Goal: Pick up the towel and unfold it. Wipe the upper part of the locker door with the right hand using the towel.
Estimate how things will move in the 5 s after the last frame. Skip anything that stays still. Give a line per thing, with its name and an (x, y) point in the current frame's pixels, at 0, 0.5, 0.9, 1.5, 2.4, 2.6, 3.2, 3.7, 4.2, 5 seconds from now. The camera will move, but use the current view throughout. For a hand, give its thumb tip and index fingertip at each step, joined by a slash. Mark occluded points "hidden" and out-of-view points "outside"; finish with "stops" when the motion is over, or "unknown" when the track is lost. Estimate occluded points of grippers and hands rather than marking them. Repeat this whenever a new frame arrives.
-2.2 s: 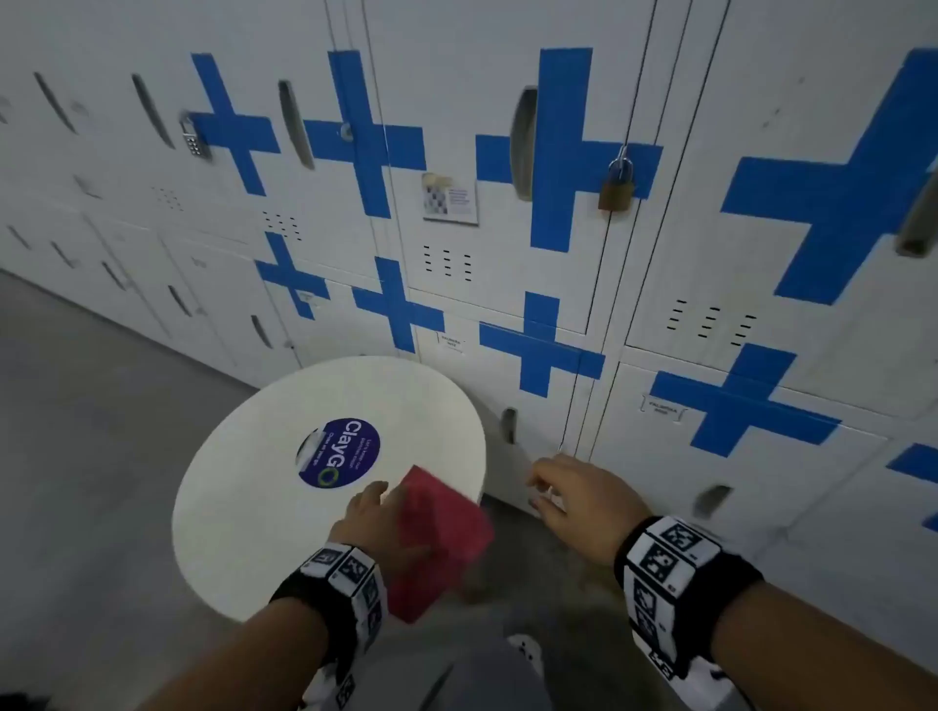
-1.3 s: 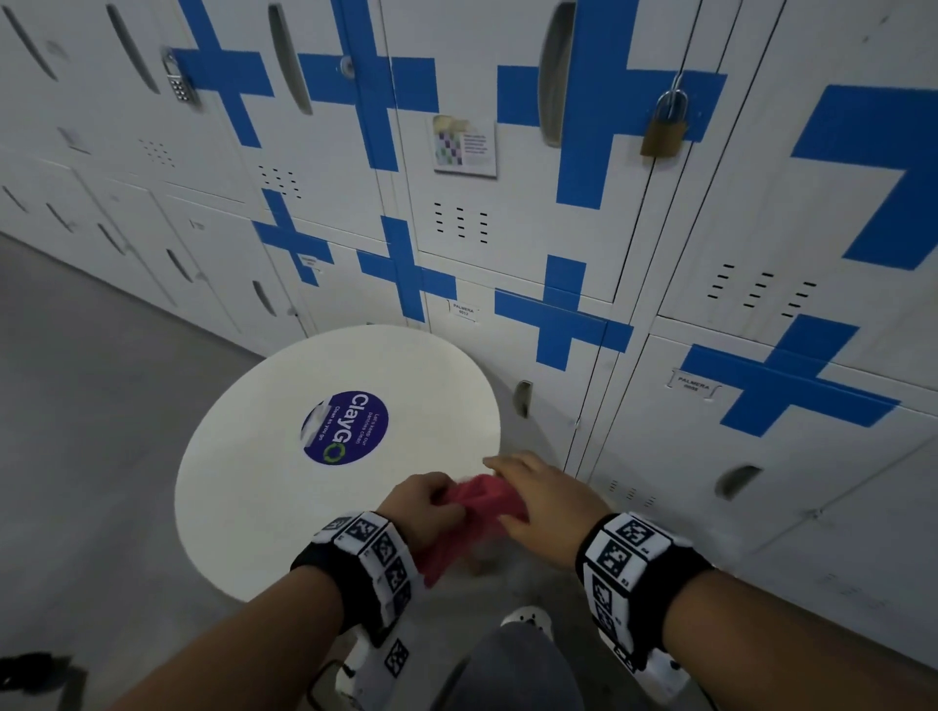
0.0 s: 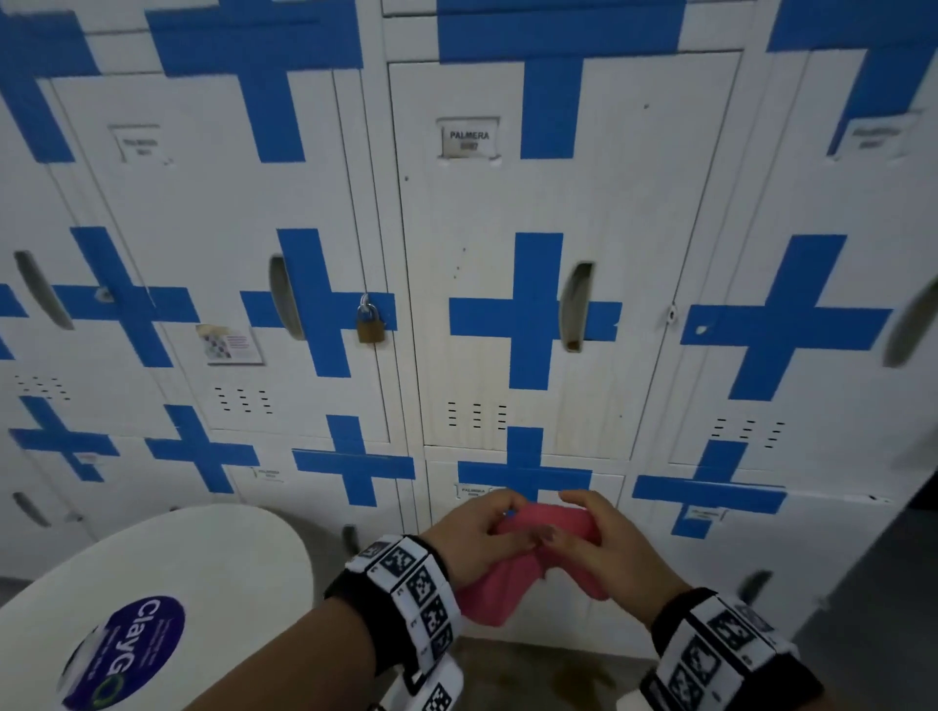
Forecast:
pink towel: (525, 560) (548, 503) (580, 436) (688, 281) (710, 205) (710, 193) (714, 190) (710, 192) (692, 220) (727, 180)
left hand: (542, 530)/(539, 518) (551, 464)/(555, 450) (491, 343)/(488, 310) (434, 334)/(399, 237) (433, 331)/(404, 248) (435, 331)/(404, 248) (446, 321)/(406, 250) (452, 329)/(406, 250) stops
right hand: (537, 529)/(550, 495) (551, 450)/(550, 446) (595, 376)/(597, 367) (692, 240)/(707, 225) (700, 150)/(743, 75) (703, 146)/(741, 92) (646, 189)/(716, 93) (668, 174)/(714, 99) (643, 212)/(675, 137) (683, 169)/(704, 80)

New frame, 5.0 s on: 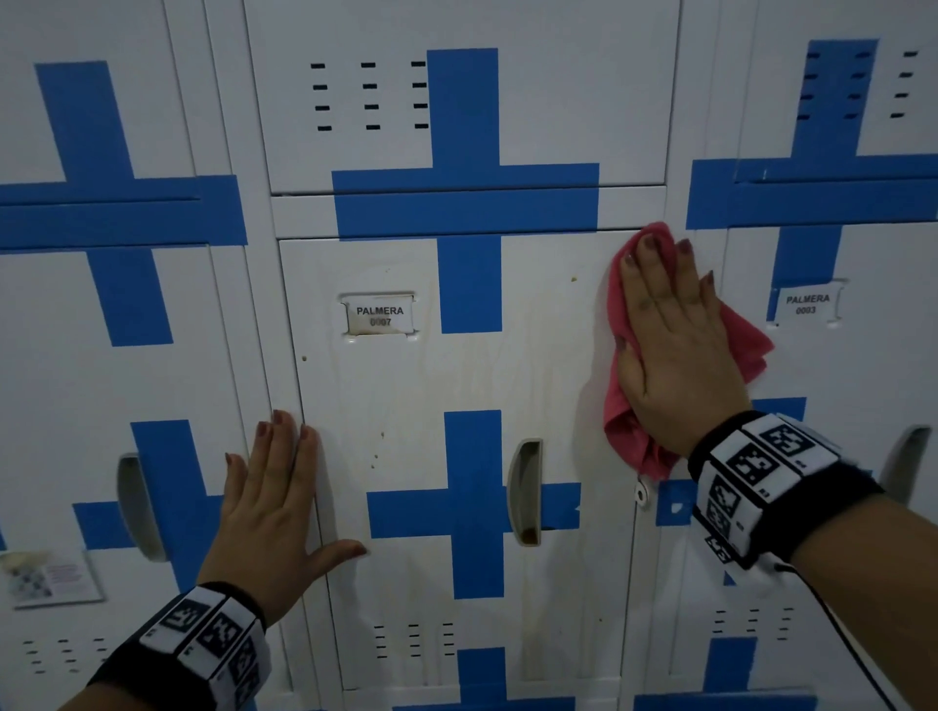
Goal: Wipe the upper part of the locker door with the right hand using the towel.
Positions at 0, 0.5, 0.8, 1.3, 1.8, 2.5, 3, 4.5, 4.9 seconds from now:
pink towel: (674, 352) (644, 356) (654, 382) (636, 351) (651, 360) (624, 383) (631, 344) (611, 377) (641, 368)
left hand: (370, 542)/(313, 431) (370, 540)/(312, 432) (370, 540)/(311, 432) (374, 513)/(314, 413) (353, 452)/(312, 381) stops
right hand: (624, 338)/(629, 254) (592, 349)/(586, 271) (604, 376)/(596, 300) (587, 339)/(590, 260) (599, 349)/(605, 269) (574, 377)/(570, 302) (578, 330)/(589, 249) (572, 379)/(542, 302) (606, 361)/(590, 282)

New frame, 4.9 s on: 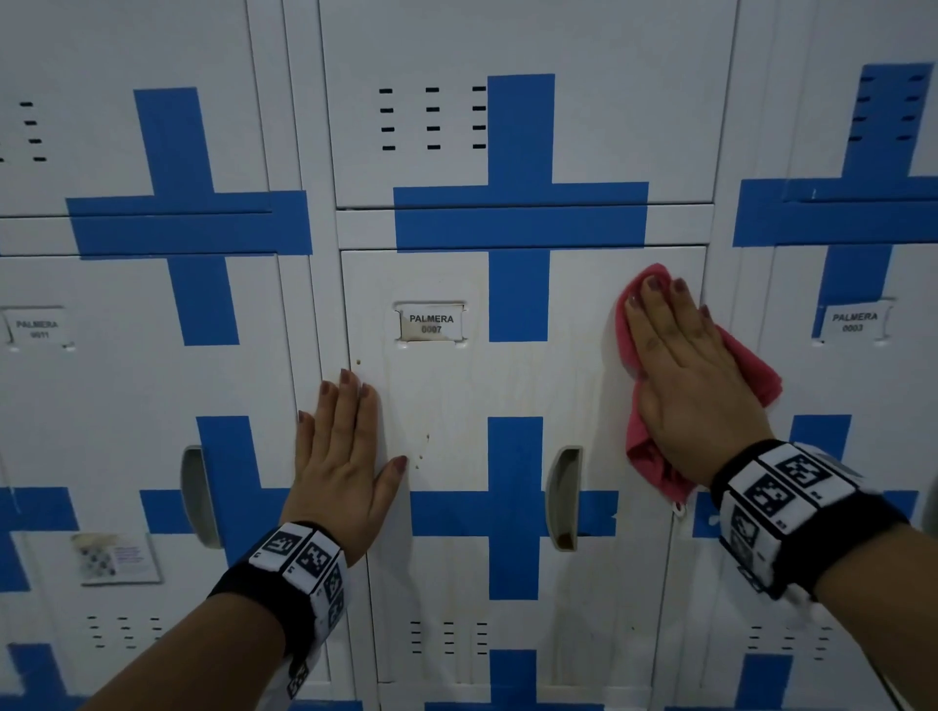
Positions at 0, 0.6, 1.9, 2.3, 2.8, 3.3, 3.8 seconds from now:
pink towel: (684, 381) (642, 392) (663, 365) (673, 342) (629, 350) (666, 397) (622, 363)
right hand: (648, 373)/(634, 296) (610, 395)/(575, 320) (620, 371)/(571, 324) (635, 337)/(620, 252) (592, 354)/(548, 287) (634, 394)/(608, 318) (574, 366)/(550, 292)

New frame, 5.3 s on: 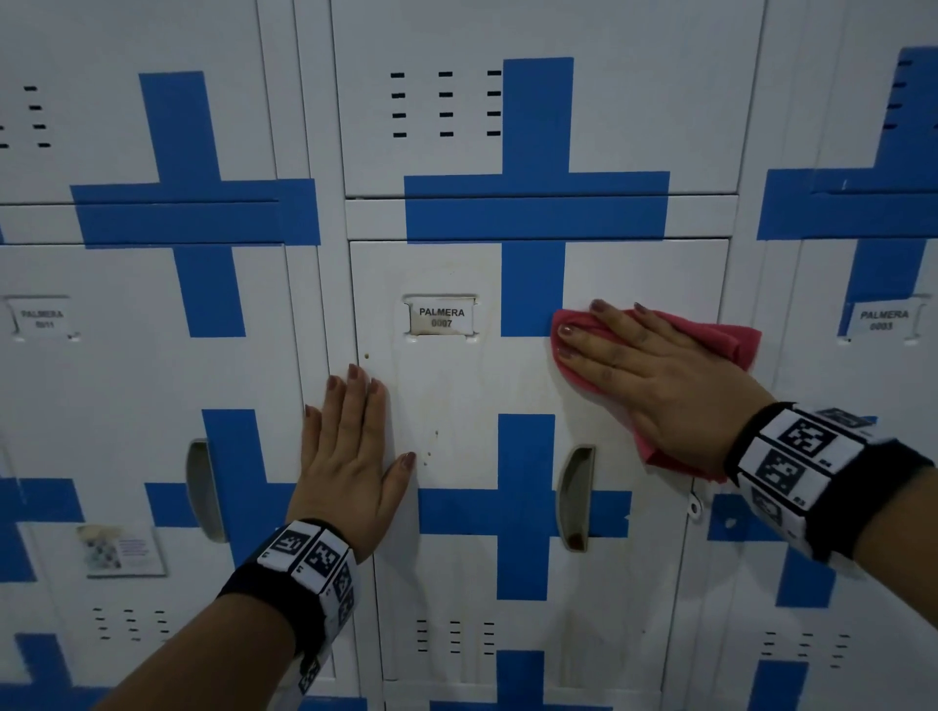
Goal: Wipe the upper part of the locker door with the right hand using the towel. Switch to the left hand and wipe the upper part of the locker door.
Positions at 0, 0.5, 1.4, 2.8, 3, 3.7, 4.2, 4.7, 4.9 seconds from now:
pink towel: (660, 378) (652, 346) (704, 383) (640, 404) (622, 394) (648, 402) (620, 483) (552, 563) (547, 580)
left hand: (406, 449)/(371, 381) (408, 450)/(372, 381) (407, 450)/(371, 381) (408, 449)/(371, 382) (406, 449)/(372, 381) (408, 448)/(371, 381) (462, 455)/(434, 373) (509, 491)/(518, 476) (495, 528)/(519, 514)
right hand: (617, 388)/(564, 340) (604, 343)/(589, 259) (656, 381)/(618, 319) (611, 406)/(577, 321) (587, 399)/(550, 322) (625, 445)/(561, 384) (641, 410)/(585, 386) (580, 462)/(574, 473) (546, 509)/(540, 505)

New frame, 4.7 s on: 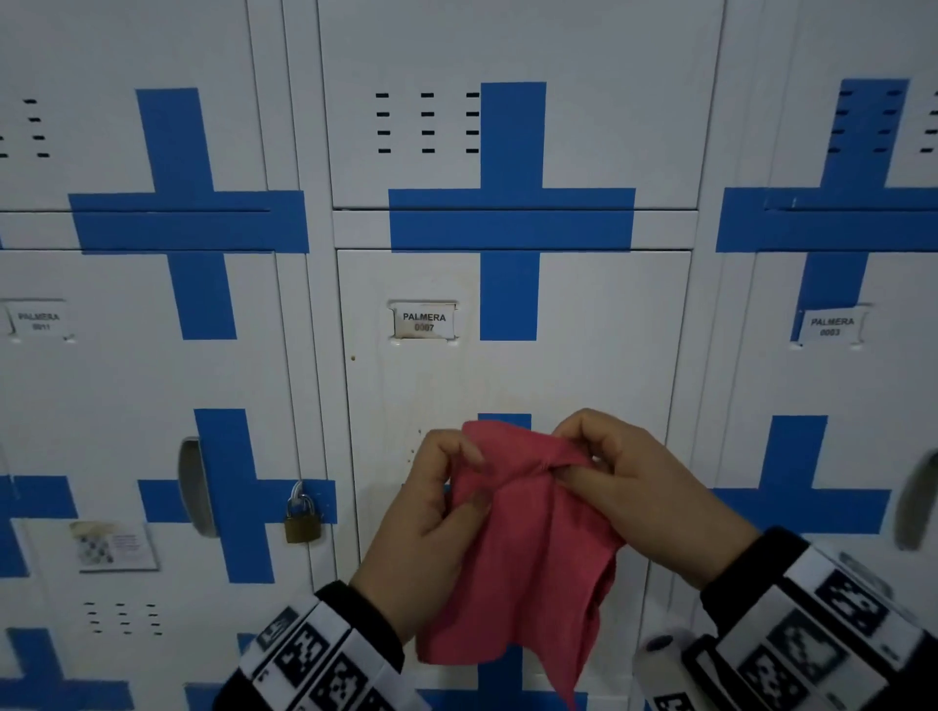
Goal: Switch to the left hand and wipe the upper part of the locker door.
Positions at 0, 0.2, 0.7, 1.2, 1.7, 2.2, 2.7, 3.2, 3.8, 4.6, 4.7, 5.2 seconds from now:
pink towel: (522, 550) (518, 565) (351, 430) (340, 365) (342, 351) (357, 354) (343, 367) (361, 333) (338, 360) (404, 342) (398, 344) (411, 325)
left hand: (484, 484)/(491, 470) (471, 519)/(493, 506) (329, 389)/(327, 381) (382, 350)/(366, 291) (395, 349)/(365, 284) (407, 353)/(373, 277) (378, 366)/(371, 301) (397, 324)/(375, 257) (372, 340)/(337, 280) (444, 344)/(460, 298) (440, 344)/(450, 296) (458, 327)/(448, 255)
right hand: (550, 458)/(543, 467) (518, 501)/(512, 497) (506, 489)/(502, 454) (584, 371)/(581, 307) stops

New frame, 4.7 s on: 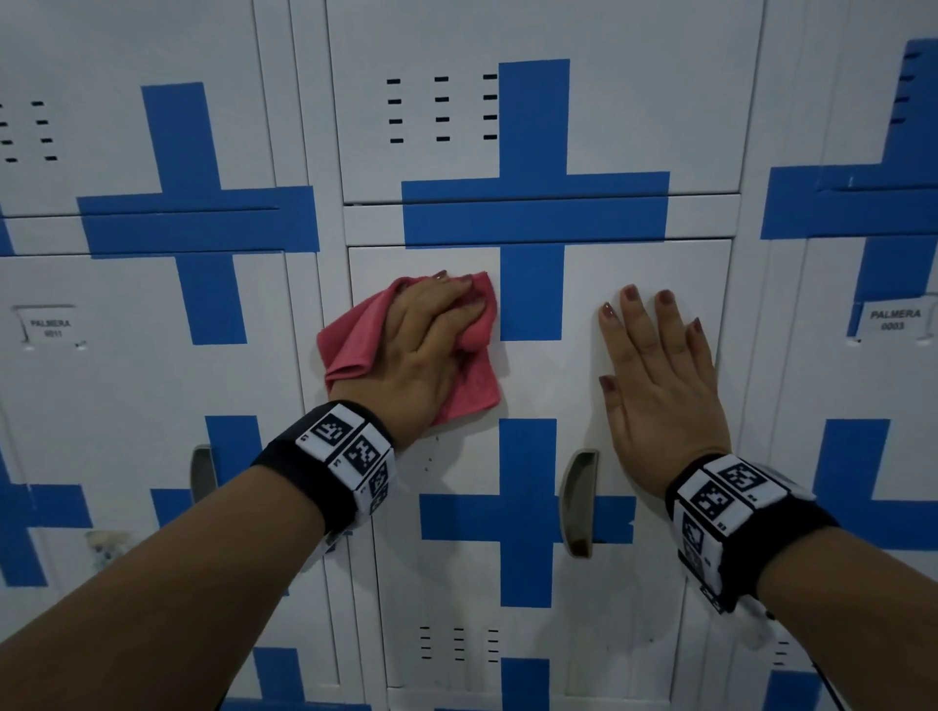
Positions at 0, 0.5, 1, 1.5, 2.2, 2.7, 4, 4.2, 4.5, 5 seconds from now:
pink towel: (413, 346) (427, 325) (405, 404) (375, 384) (406, 423) (378, 440) (402, 424) (438, 407) (477, 415) (445, 427)
left hand: (458, 345)/(467, 294) (477, 327)/(465, 250) (450, 409)/(469, 350) (434, 387)/(396, 305) (447, 427)/(469, 379) (434, 443)/(415, 366) (464, 436)/(462, 360) (498, 422)/(489, 342) (531, 430)/(546, 370) (486, 442)/(511, 408)

